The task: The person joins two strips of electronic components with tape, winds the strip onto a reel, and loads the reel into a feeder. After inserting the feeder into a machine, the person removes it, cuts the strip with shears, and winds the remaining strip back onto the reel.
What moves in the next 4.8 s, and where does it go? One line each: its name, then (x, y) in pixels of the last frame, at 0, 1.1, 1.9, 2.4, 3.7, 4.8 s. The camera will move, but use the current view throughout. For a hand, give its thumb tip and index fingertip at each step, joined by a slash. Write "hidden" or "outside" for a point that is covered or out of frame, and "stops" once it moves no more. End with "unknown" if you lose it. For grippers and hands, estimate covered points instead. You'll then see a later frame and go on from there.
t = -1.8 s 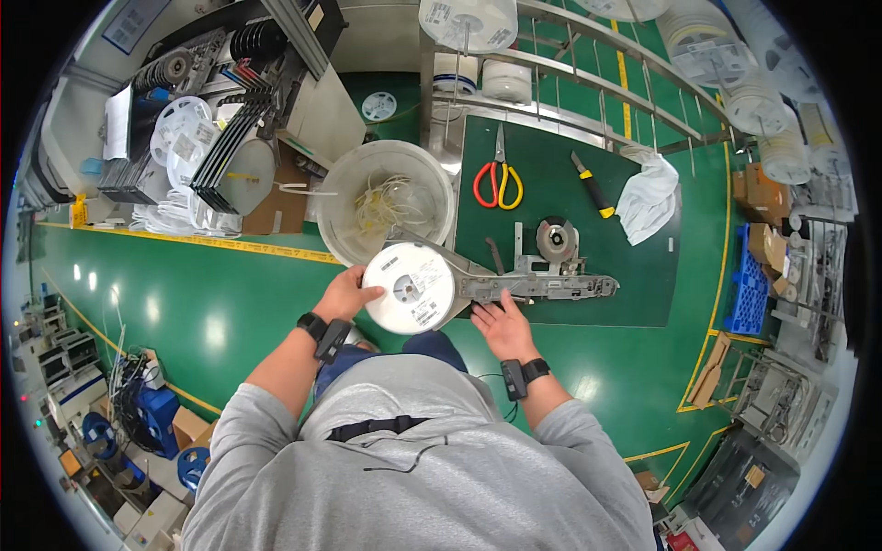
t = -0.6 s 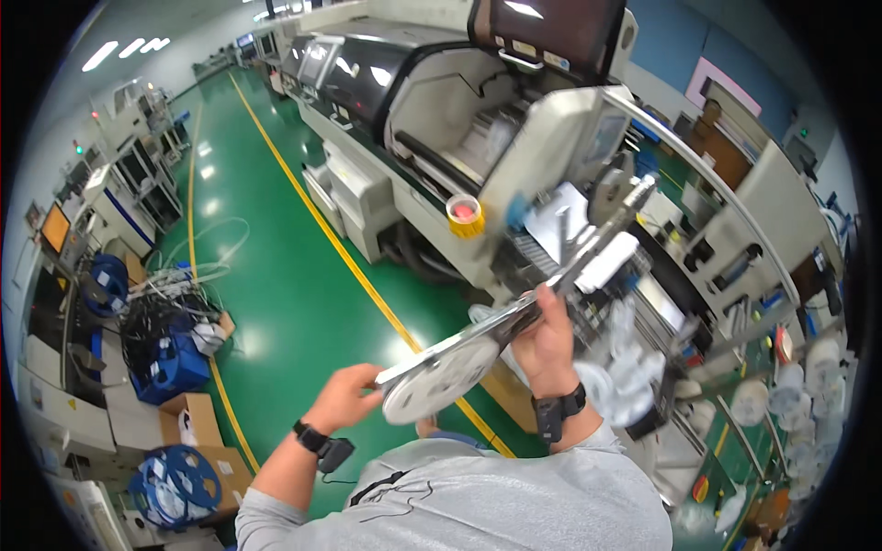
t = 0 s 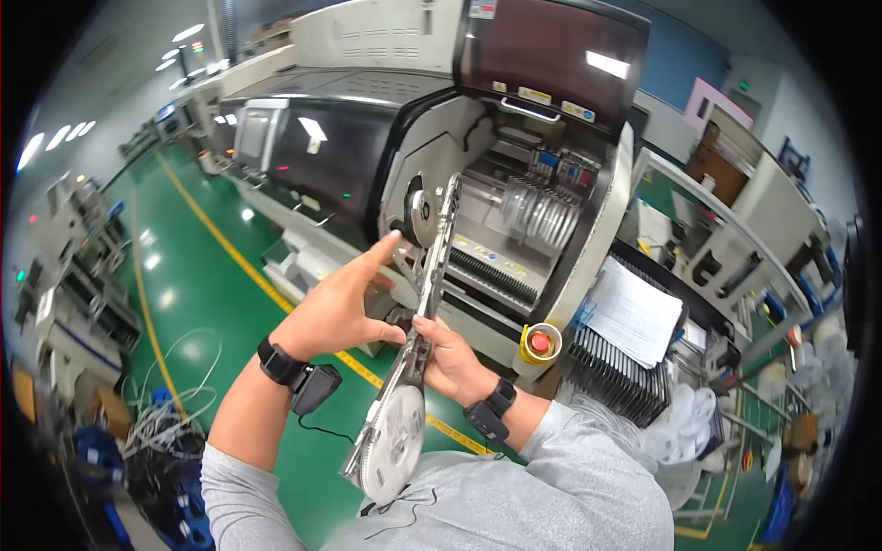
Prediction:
metal tape feeder with solid white reel: (419, 337) (530, 198) (534, 208) (537, 204) (542, 190) hidden
left hand: (399, 340)/(394, 231) (538, 176)/(543, 162) (544, 182)/(551, 171) (546, 183)/(550, 171) (553, 171)/(557, 162) (551, 181)/(555, 170)
right hand: (418, 319)/(410, 318) (496, 246)/(522, 245) (503, 260)/(522, 250) (507, 249)/(524, 241) (520, 223)/(531, 220) (513, 267)/(525, 261)

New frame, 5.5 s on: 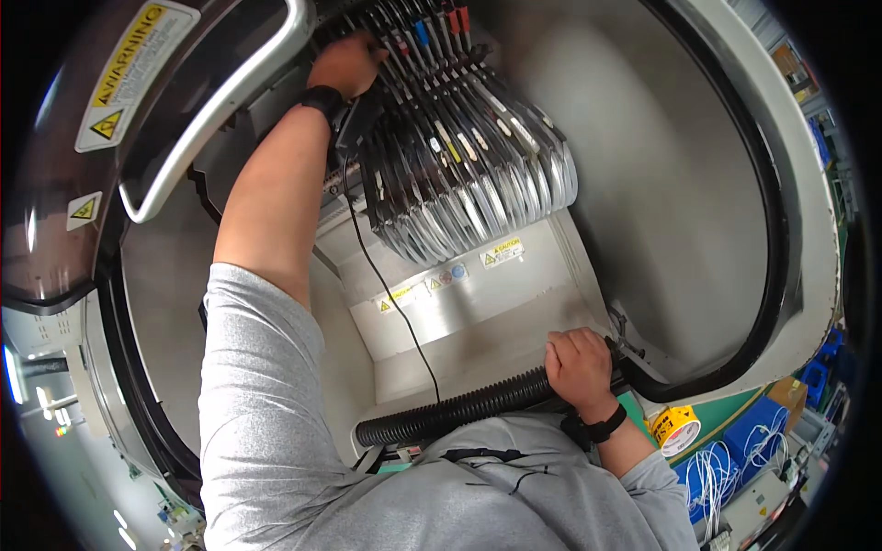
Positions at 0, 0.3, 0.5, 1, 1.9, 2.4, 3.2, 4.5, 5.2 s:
metal tape feeder: hidden hidden hidden (381, 143) (379, 149) (321, 153) (378, 430) (740, 459) (790, 399)
white spoked component reel: hidden hidden hidden (416, 230) (419, 234) (349, 237) (423, 503) (664, 505) (775, 396)
left hand: (383, 51)/(370, 45) (383, 50)/(372, 45) (381, 52)/(365, 34) (360, 124)/(324, 62) (342, 88)/(325, 70) (253, 102)/(258, 87) (244, 428)/(246, 376) (637, 528)/(643, 511) (771, 400)/(772, 383)
right hand: (552, 348)/(554, 337) (553, 348)/(555, 339) (552, 345)/(556, 339) (556, 341)/(558, 336) (558, 344)/(559, 342) (556, 344)/(559, 346) (533, 340)/(538, 335) (768, 488)/(771, 479) (803, 414)/(804, 407)

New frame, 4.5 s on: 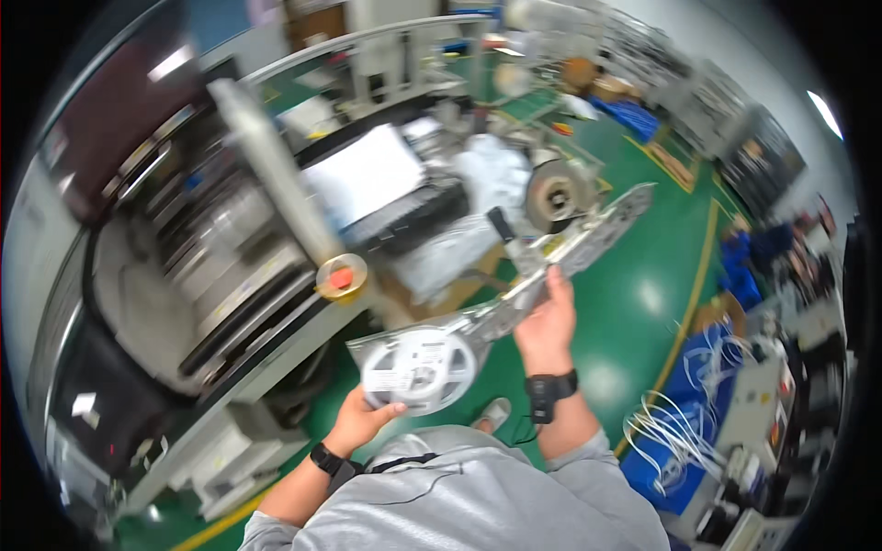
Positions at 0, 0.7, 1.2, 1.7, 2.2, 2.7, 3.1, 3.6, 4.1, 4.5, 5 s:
metal tape feeder: (517, 300) (645, 263) (624, 174) (601, 156) (601, 147) stops
white spoked component reel: (419, 371) (590, 266) (587, 181) (589, 172) (587, 171) (584, 172) (582, 175) (597, 160) (599, 161) (601, 169) (588, 193)
left hand: (403, 408)/(398, 386) (579, 269)/(572, 260) (581, 183)/(575, 182) (590, 174)/(582, 178) (587, 171)/(577, 177) (582, 174)/(577, 180) (581, 177)/(577, 183) (592, 162)/(588, 161) (594, 163)/(593, 163) (589, 158)/(594, 163) (581, 184)/(575, 189)
right hand: (555, 269)/(550, 263) (666, 260)/(661, 255) (639, 167)/(635, 169) (606, 151)/(603, 153) (604, 150)/(597, 139) (602, 155)/(590, 145) (602, 155)/(590, 145) (600, 147)/(593, 141) (605, 163)/(604, 161) (604, 173)/(601, 174) (600, 202)/(588, 201)

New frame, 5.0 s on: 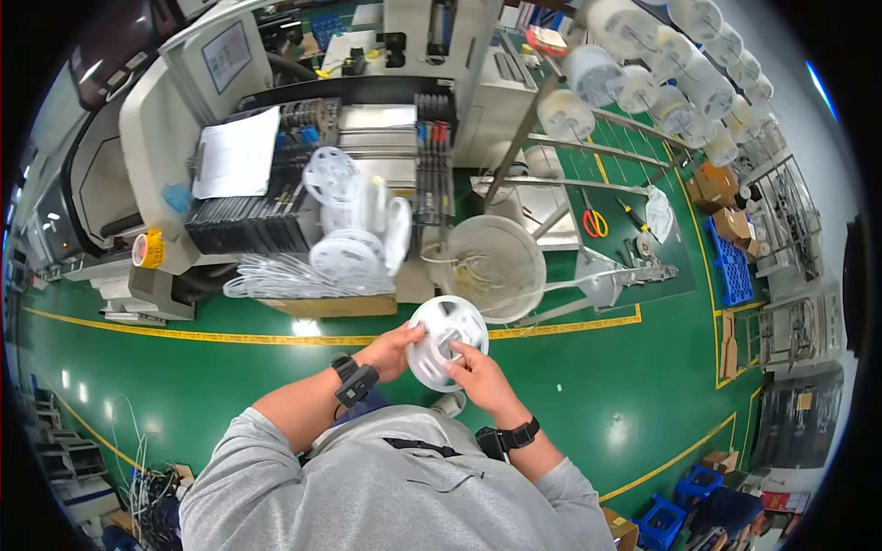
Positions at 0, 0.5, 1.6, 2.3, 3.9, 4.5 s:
white spoked component reel: (446, 342) (312, 317) (323, 348) (362, 384) (342, 361) (392, 301)
white component tape strip: (544, 288) (305, 275) (281, 332) (508, 463) (320, 295) (298, 151)
left hand: (421, 325)/(438, 320) (188, 307)/(219, 289) (199, 375)/(237, 352) (346, 416)/(360, 397) (292, 309)/(305, 319) (259, 275)/(273, 259)
right hand: (447, 367)/(450, 348) (218, 347)/(226, 314) (301, 315)/(282, 316) (636, 499)/(637, 479) (336, 247)/(333, 262) (311, 10)/(312, 50)

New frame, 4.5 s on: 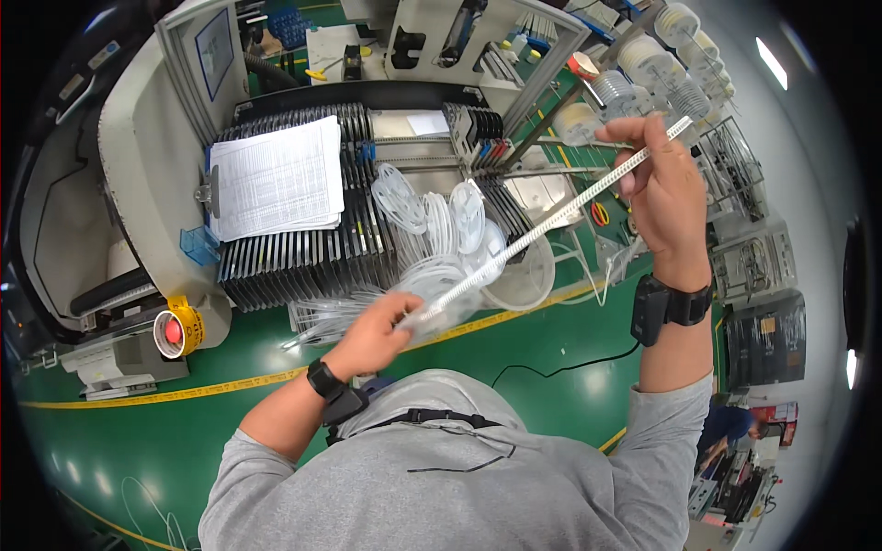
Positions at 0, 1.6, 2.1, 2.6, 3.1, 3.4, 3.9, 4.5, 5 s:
white spoked component reel: (441, 310) (314, 196) (399, 134) (434, 137) (434, 137) (431, 172) (398, 146) hidden hidden
white component tape strip: (558, 216) (616, 169) (651, 207) (624, 289) (640, 300) (624, 264) (639, 251) (691, 271) (648, 242)
left hand: (410, 332)/(424, 309) outside unknown
right hand: (654, 114)/(605, 127) (730, 335)/(724, 325) (699, 364)/(691, 353) (616, 324)/(603, 320) (700, 326)/(685, 317) (713, 337)/(704, 326) (721, 329)/(716, 322) (711, 302)/(707, 297) (670, 265)/(661, 264)

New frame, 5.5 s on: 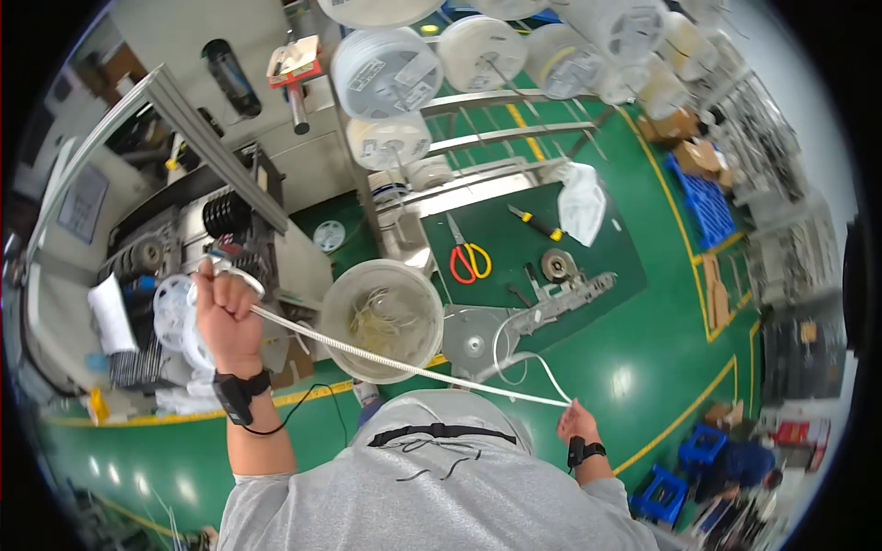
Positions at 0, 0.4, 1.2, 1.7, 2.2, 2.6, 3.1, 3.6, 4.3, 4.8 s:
white component tape strip: (407, 368) (367, 372) (326, 344) (345, 368) (307, 370) (313, 357) (324, 354) (324, 360) (325, 364) (339, 359)
red and yellow shears: (466, 253) (464, 255) (454, 350) (349, 386) (333, 397) (340, 399) (345, 400) (344, 406) (348, 407) (358, 400)
left hand: (200, 275)/(217, 264) (398, 372)/(419, 364) (332, 373)/(358, 374) (320, 390)/(343, 397) (299, 387)/(313, 382) (302, 379)/(314, 375) (311, 374)/(321, 373) (312, 381)/(322, 379) (314, 385)/(322, 382) (328, 379)/(338, 379)
right hand: (576, 397)/(570, 408) (487, 275)/(491, 266) (457, 344)/(442, 329) (377, 405)/(367, 366) (348, 421)/(347, 373) (355, 424)/(352, 374) (355, 422)/(356, 376) (353, 426)/(358, 383) (355, 422)/(359, 390) (366, 411)/(368, 388)

